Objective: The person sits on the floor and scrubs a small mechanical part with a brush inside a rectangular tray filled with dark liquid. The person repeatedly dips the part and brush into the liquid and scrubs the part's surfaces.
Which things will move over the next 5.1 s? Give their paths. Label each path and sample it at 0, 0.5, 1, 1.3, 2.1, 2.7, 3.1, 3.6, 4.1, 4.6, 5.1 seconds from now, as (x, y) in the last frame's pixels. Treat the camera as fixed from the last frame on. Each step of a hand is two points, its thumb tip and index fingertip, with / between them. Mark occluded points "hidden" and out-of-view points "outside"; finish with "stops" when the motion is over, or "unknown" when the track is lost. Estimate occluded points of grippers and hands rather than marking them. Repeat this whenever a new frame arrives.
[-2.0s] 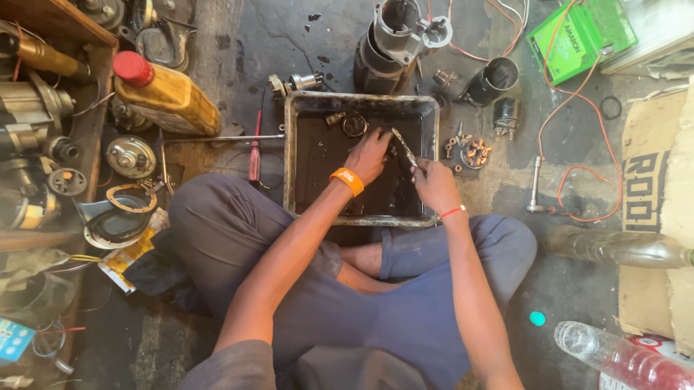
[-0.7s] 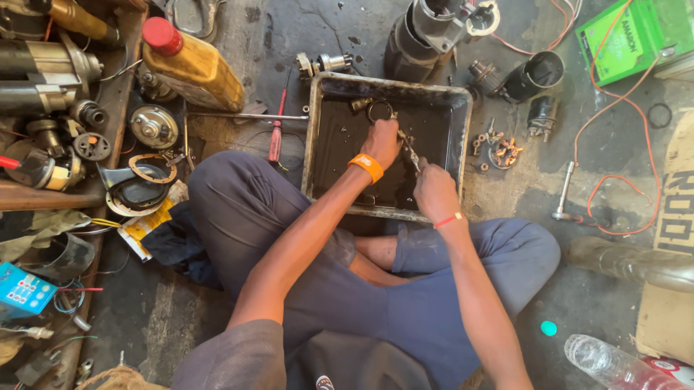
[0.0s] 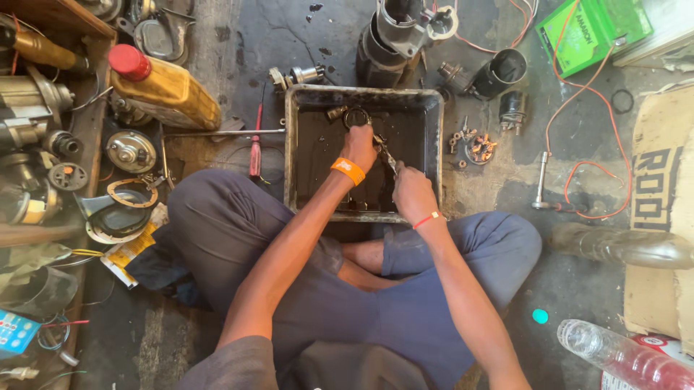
small grimy scrubbing brush: (389, 158) (395, 155) (393, 153) (379, 146) (388, 152) (388, 144) (391, 143) (387, 132) (398, 140) (386, 149) (382, 160)
small dark metal gear part: (374, 145) (376, 139) (374, 135) (364, 128) (373, 132) (370, 123) (371, 126) (374, 129) (374, 128) (369, 131) (366, 135)
left hand: (375, 145)/(368, 139) (378, 144)/(370, 127) (379, 139)/(372, 131) (366, 132)/(361, 120) (378, 131)/(368, 117) (373, 130)/(368, 113) (371, 136)/(363, 117) (380, 133)/(373, 120) (376, 140)/(371, 123) (368, 139)/(367, 116) (369, 139)/(367, 117)
right hand: (399, 175)/(398, 170) (403, 172)/(403, 166) (401, 170)/(402, 156) (386, 160)/(387, 152) (398, 167)/(400, 163) (399, 167)/(397, 163) (398, 165)/(396, 159) (395, 146)/(395, 145) (406, 157)/(405, 156) (396, 164)/(396, 163) (394, 167)/(393, 166)

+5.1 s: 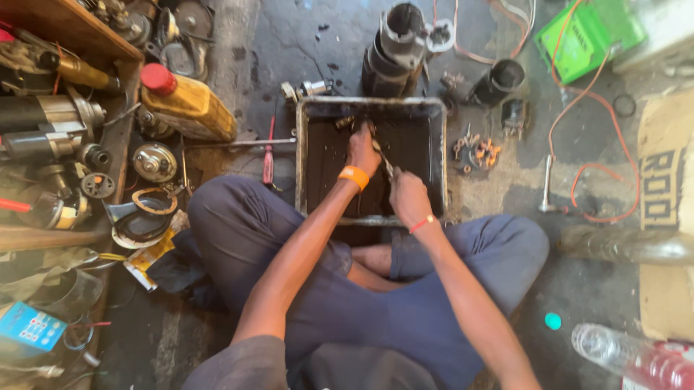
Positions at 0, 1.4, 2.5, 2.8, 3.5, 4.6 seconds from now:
small grimy scrubbing brush: (387, 166) (401, 158) (396, 165) (394, 157) (404, 159) (402, 158)
small dark metal gear part: (372, 144) (383, 148) stops
left hand: (376, 147)/(373, 127) (384, 153)/(379, 138) (377, 150)/(378, 118) (377, 151)/(379, 122) (382, 153)/(384, 135) (387, 153)/(385, 144)
right hand: (399, 172)/(398, 172) (411, 171)/(408, 167) (405, 177)/(406, 175) (400, 167)/(402, 166) (413, 174)/(411, 164) (408, 172)/(406, 170)

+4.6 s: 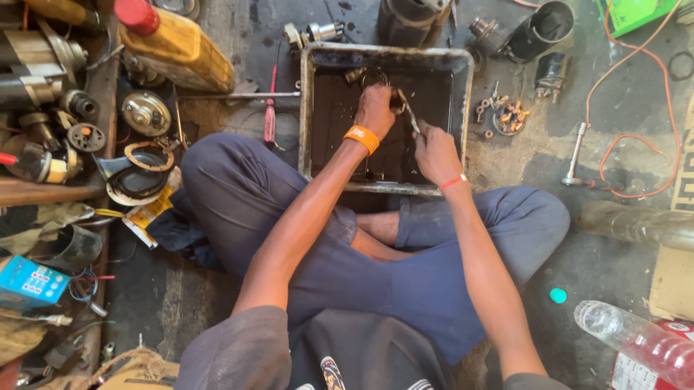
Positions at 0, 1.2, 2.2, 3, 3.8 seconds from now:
left hand: (395, 108)/(393, 97) (395, 98)/(388, 89) (396, 103)/(393, 96) (398, 97)/(390, 84) (389, 100)/(388, 84)
right hand: (417, 133)/(415, 130) (419, 130)/(419, 132) (413, 132)/(415, 128) (423, 123)/(424, 113) (418, 130)/(419, 117)

